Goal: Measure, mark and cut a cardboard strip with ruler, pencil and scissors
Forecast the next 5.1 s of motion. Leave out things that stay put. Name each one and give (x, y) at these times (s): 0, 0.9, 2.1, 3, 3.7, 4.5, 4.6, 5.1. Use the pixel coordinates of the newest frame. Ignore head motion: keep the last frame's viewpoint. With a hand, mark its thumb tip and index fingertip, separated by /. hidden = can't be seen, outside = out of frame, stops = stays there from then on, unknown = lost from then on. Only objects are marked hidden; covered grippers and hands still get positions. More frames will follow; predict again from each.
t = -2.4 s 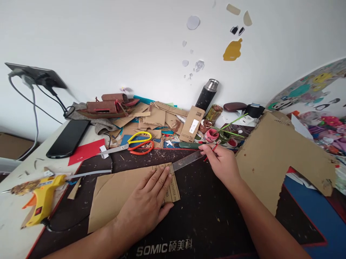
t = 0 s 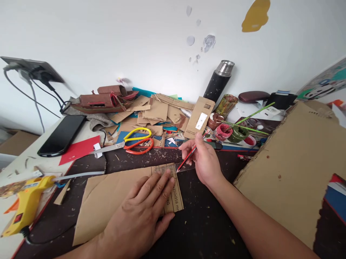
red pencil: (189, 155) (200, 154) (196, 150) (194, 146) stops
right hand: (201, 131)/(180, 150) (213, 127)/(192, 146) (203, 128)/(193, 147) (201, 127)/(190, 144) (200, 129)/(188, 145) stops

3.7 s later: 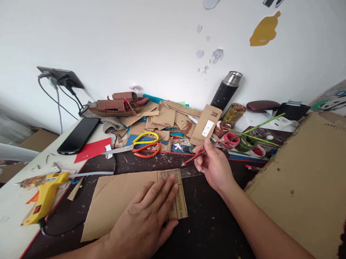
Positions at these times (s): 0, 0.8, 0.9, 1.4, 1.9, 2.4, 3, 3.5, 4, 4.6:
red pencil: (200, 154) (200, 155) (200, 155) (200, 155) (200, 155) (201, 156) (200, 155) (209, 151) (212, 149) (212, 149)
right hand: (207, 136)/(195, 152) (206, 138)/(195, 153) (208, 137)/(194, 154) (206, 138)/(194, 154) (206, 139)/(194, 154) (205, 139)/(194, 154) (203, 139)/(194, 155) (217, 133)/(203, 148) (223, 130)/(207, 147) (222, 131)/(207, 146)

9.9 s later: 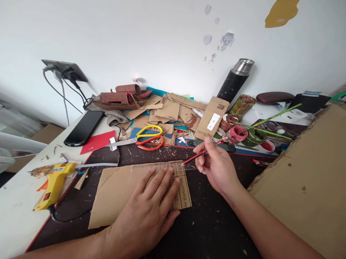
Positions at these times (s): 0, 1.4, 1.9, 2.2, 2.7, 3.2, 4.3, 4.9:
red pencil: (203, 152) (204, 151) (204, 151) (204, 151) (203, 152) (194, 156) (195, 156) (198, 155)
right hand: (206, 136)/(195, 152) (208, 134)/(197, 150) (208, 134)/(196, 151) (209, 134)/(196, 151) (205, 135)/(193, 153) (189, 148)/(182, 159) (187, 149)/(181, 157) (190, 145)/(184, 157)

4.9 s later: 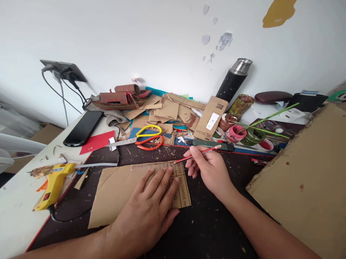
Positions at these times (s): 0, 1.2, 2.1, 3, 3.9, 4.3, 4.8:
red pencil: (197, 155) (202, 152) (204, 151) (205, 150) (206, 150) (196, 157) (191, 162)
right hand: (189, 145)/(184, 157) (194, 141)/(189, 154) (198, 139)/(193, 154) (200, 138)/(194, 152) (199, 138)/(193, 152) (188, 151)/(182, 159) (183, 154)/(176, 163)

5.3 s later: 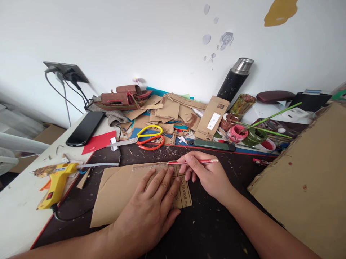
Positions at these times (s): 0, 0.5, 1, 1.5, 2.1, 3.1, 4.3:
red pencil: (192, 162) (194, 162) (197, 159) (196, 160) (193, 162) (197, 159) (202, 156)
right hand: (185, 153)/(178, 163) (185, 152)/(179, 163) (189, 148)/(183, 161) (188, 150)/(182, 161) (186, 153)/(179, 164) (190, 148)/(184, 160) (195, 143)/(190, 158)

